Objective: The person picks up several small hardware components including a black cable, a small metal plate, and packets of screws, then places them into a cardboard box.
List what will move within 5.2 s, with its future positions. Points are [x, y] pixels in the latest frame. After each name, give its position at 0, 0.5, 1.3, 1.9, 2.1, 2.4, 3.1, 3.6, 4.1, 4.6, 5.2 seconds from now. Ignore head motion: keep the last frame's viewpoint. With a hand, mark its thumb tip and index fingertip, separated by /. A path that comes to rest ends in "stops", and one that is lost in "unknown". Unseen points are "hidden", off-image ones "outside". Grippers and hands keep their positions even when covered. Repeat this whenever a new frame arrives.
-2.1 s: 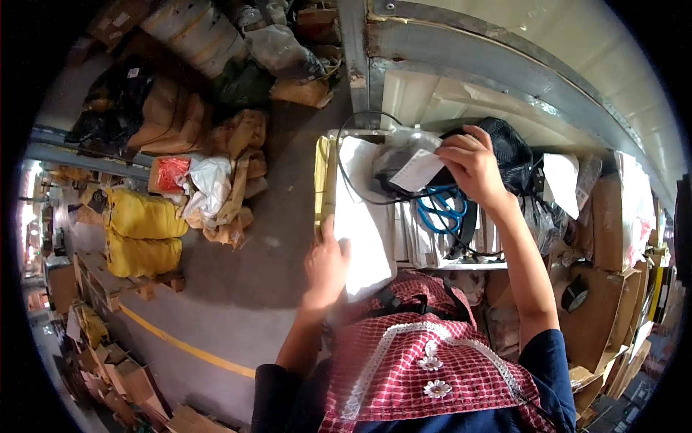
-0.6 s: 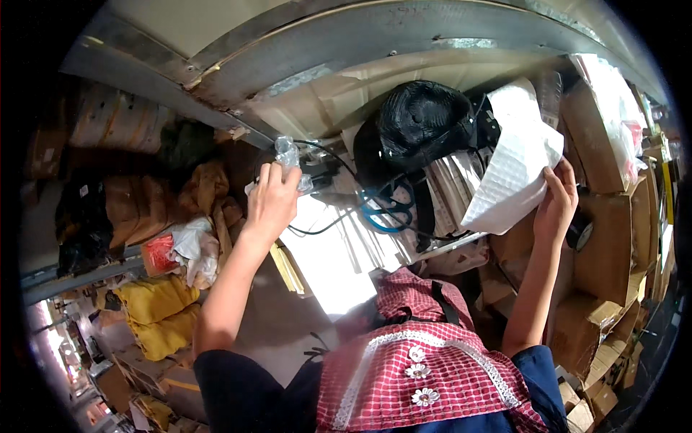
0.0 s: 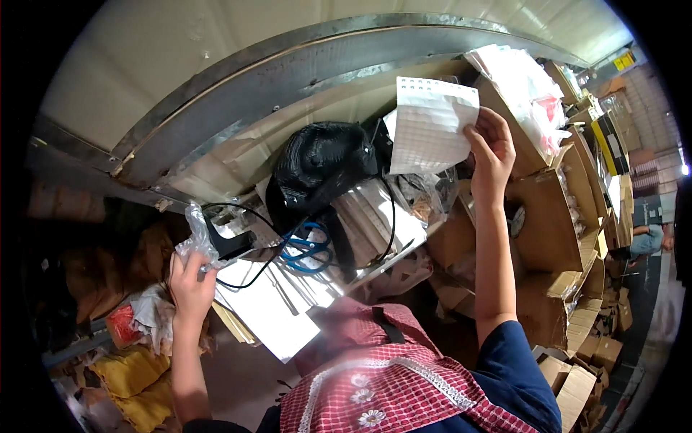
black device in a clear plastic bag: [213, 240] [177, 260] [164, 259] [194, 233] [204, 225] [150, 255] [272, 211] [310, 182] [314, 199] [321, 192] [321, 259]
creased white label sheet: [432, 126] [438, 131] [402, 227] [388, 238] [394, 242] [406, 248] stops
long white label sheet: hidden [233, 264] [224, 249] [219, 242] [218, 240] [215, 236] hidden hidden [299, 244] [292, 240] [254, 277]
left hand: [208, 268]/[204, 262] [187, 288]/[173, 295] [170, 290]/[158, 292] [201, 254]/[186, 241] [201, 249]/[186, 251] [181, 288]/[165, 305] [317, 252]/[287, 225] [316, 257]/[279, 241] [330, 290]/[332, 278] [313, 276]/[312, 280] [305, 286]/[319, 274]
right hand: [469, 128]/[478, 109] [466, 135]/[467, 123] [408, 206]/[400, 198] [359, 201]/[359, 206] [371, 207]/[367, 209] [416, 203]/[410, 190] [360, 214]/[359, 199] [355, 194]/[360, 186] [350, 195]/[353, 187] [353, 190]/[347, 181] [356, 244]/[344, 239]

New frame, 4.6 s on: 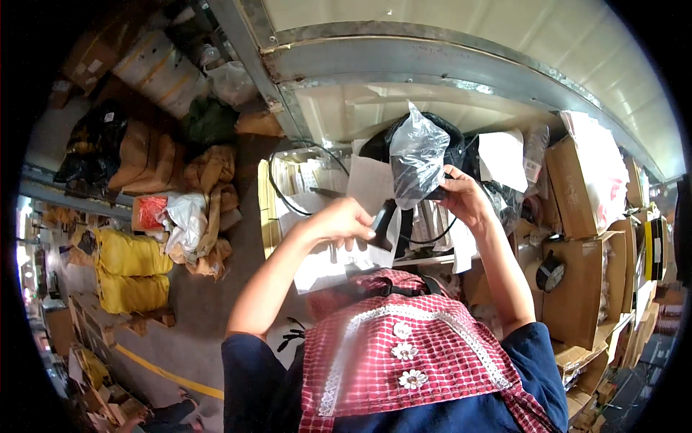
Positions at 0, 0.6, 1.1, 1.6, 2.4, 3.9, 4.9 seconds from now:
black device in a clear plastic bag: [417, 162] [400, 205] [380, 211] [349, 192] [300, 145] [354, 137] [356, 126]
long white label sheet: [370, 195] [327, 202] hidden hidden [300, 209] [316, 212] [303, 189]
left hand: [371, 234]/[368, 238] [368, 230]/[382, 229] [363, 230]/[381, 232] [313, 226]/[324, 218] [284, 236]/[268, 226] [322, 173]/[313, 168] [269, 135]/[262, 133]
right hand: [439, 178]/[437, 170] [426, 218]/[418, 209] [416, 239]/[409, 223] [374, 241]/[375, 211] [325, 174]/[325, 155] [382, 166]/[374, 144] [377, 159]/[384, 143]

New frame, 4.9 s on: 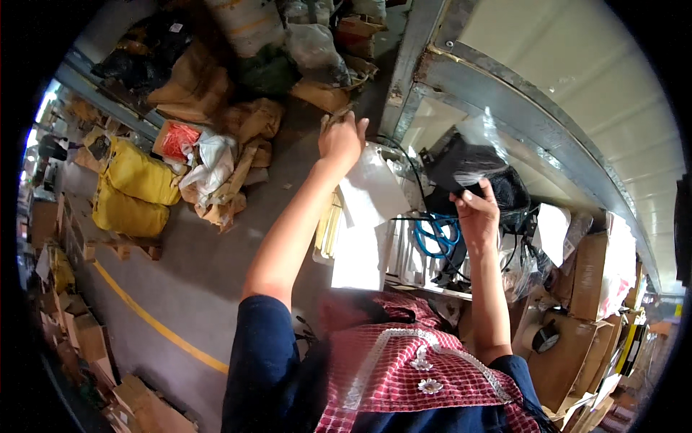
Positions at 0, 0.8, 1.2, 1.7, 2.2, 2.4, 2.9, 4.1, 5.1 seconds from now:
black device in a clear plastic bag: [465, 158] [418, 141] [383, 159] [404, 163] stops
white printed label sheet: [359, 249] [359, 249] [361, 244] [372, 308] [518, 314] [549, 359] [560, 392] hidden hidden
long white label sheet: [373, 186] [357, 148] hidden hidden hidden hidden hidden [401, 190] [501, 197]
left hand: [362, 119]/[352, 113] [371, 183]/[377, 169] [334, 262]/[322, 261] [332, 315]/[345, 305] [444, 322]/[448, 320] [421, 218]/[428, 216] [387, 187]/[404, 170] [400, 190]/[409, 188] [383, 258]/[395, 258]
right hand: [468, 195]/[478, 183] [424, 179]/[432, 166] [389, 193]/[393, 173] [395, 253]/[411, 223] [514, 332]/[527, 322] [545, 379]/[552, 371] [563, 408]/[573, 408] [532, 296]/[540, 280] [546, 232]/[557, 228]

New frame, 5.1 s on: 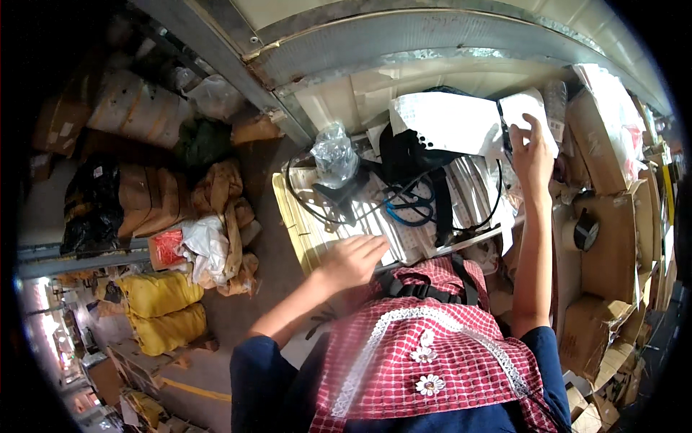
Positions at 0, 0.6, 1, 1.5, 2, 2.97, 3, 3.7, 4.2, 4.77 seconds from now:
left hand: [371, 254]/[382, 246] [348, 219]/[361, 205] [359, 233]/[355, 225] [369, 229]/[353, 217] [378, 220]/[353, 212] [352, 188]/[356, 180] [348, 186]/[354, 177] [353, 181]/[351, 182] [321, 174]/[333, 168] [327, 177]/[334, 169]
right hand: [516, 127]/[525, 115] [398, 242]/[384, 232] [386, 230]/[381, 223] [391, 207]/[381, 198] [387, 203]/[386, 196] [400, 194]/[398, 190] [400, 194]/[397, 191] [397, 196]/[394, 193] [389, 199]/[386, 192] [377, 197]/[385, 189]

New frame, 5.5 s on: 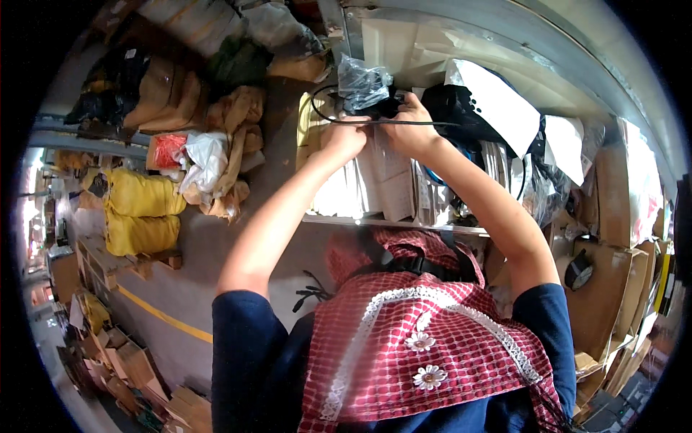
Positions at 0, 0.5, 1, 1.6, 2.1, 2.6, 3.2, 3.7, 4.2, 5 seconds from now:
left hand: [362, 129]/[370, 119] [364, 128]/[369, 126] [364, 118]/[371, 116] [369, 120]/[372, 114] [377, 114]/[372, 115] [360, 118]/[365, 112] [359, 127]/[363, 108] [370, 125]/[373, 117] stops
right hand: [393, 134]/[392, 132] [400, 128]/[394, 125] [397, 126]/[391, 123] [393, 123]/[384, 117] [398, 120]/[384, 113] [395, 123]/[384, 116] [395, 125]/[386, 118] [392, 125]/[393, 124] stops

